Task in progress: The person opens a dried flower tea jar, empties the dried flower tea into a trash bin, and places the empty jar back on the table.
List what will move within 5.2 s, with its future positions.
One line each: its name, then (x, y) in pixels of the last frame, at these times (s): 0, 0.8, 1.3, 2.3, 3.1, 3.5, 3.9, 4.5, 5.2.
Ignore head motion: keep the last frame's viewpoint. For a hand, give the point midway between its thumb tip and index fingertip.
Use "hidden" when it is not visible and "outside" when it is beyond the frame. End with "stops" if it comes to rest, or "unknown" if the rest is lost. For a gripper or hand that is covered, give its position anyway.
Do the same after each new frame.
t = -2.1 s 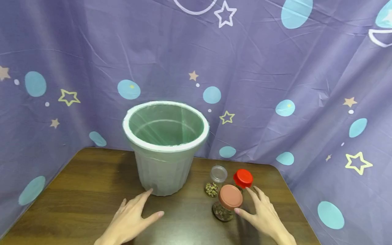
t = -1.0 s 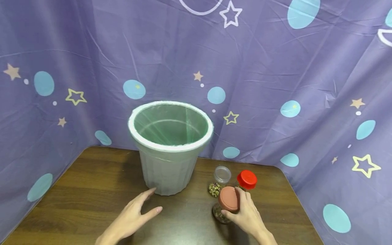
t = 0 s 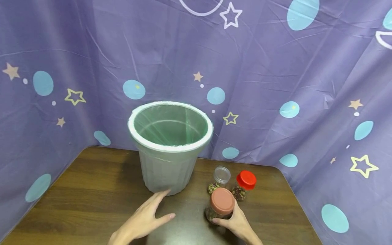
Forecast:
large clear plastic tea jar: (217, 211) (206, 213) (199, 212) (192, 213) (190, 213) (194, 209) (196, 210) (197, 208) (198, 215)
terracotta-colored jar lid: (222, 199) (206, 202) (194, 204) (182, 208) (181, 207) (184, 203) (187, 203) (189, 198) (189, 209)
left hand: (167, 202) (171, 201) (177, 202) (184, 204) (183, 203) (186, 201) (187, 202) (188, 198) (187, 213)
right hand: (215, 207) (201, 209) (193, 210) (182, 213) (179, 212) (183, 209) (184, 209) (187, 208) (188, 212)

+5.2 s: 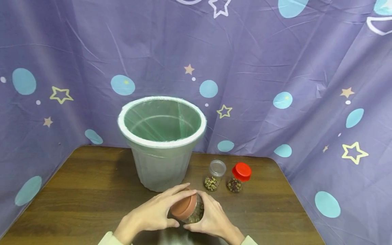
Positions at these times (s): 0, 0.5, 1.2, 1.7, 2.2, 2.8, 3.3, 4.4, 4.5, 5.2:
left hand: (183, 208) (186, 207) (183, 205) (183, 196) (181, 197) (186, 204) (183, 209) (185, 199) (185, 199) (186, 210)

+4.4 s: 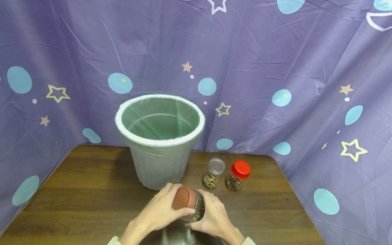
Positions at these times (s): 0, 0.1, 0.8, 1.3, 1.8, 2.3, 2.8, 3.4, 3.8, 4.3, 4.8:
large clear plastic tea jar: (195, 206) (195, 206) (196, 208) (197, 206) (198, 205) (199, 205) (203, 203) (205, 201) stops
terracotta-colored jar lid: (183, 200) (183, 200) (184, 203) (185, 202) (185, 202) (185, 200) (180, 199) (172, 199) (162, 201) (151, 205) (144, 205)
left hand: (184, 198) (184, 198) (185, 208) (188, 203) (190, 200) (189, 197) (185, 195) (176, 198) (166, 201) (154, 205) (146, 205)
right hand: (186, 207) (186, 207) (188, 207) (189, 206) (191, 205) (192, 205) (197, 203) (201, 201) stops

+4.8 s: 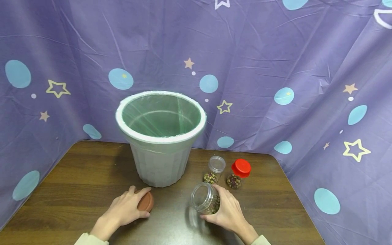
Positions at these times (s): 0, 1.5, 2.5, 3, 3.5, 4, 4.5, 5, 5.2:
large clear plastic tea jar: (206, 199) (212, 195) (224, 176) (231, 166) (231, 160) (230, 152) (230, 147) (232, 135) (231, 131)
terracotta-colored jar lid: (144, 202) (136, 202) (134, 204) stops
left hand: (146, 202) (139, 202) (138, 192) (124, 162) (115, 140) (105, 116) (118, 107) (116, 111) (117, 112)
right hand: (203, 200) (207, 196) (219, 178) (225, 167) (226, 161) (226, 155) (225, 149) (228, 137) (227, 134)

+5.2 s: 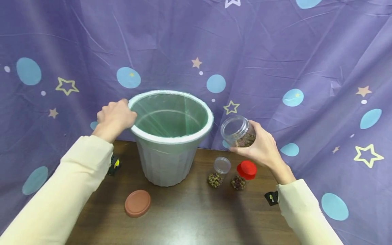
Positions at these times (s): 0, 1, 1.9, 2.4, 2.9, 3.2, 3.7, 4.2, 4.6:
large clear plastic tea jar: (238, 132) (223, 109) (214, 105) (210, 107) (211, 108) (210, 108) (203, 110) (200, 112) (198, 113)
right hand: (234, 135) (218, 110) (212, 105) (209, 105) (207, 108) (209, 107) (206, 103) (201, 105) (199, 104)

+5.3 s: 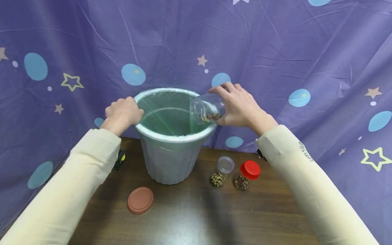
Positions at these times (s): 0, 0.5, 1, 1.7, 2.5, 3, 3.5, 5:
large clear plastic tea jar: (207, 108) (207, 105) (207, 106) (204, 107) (200, 109) (200, 108) (193, 114) (197, 111)
right hand: (208, 107) (207, 101) (211, 94) (204, 96) (191, 105) (192, 96) (184, 102) (189, 106)

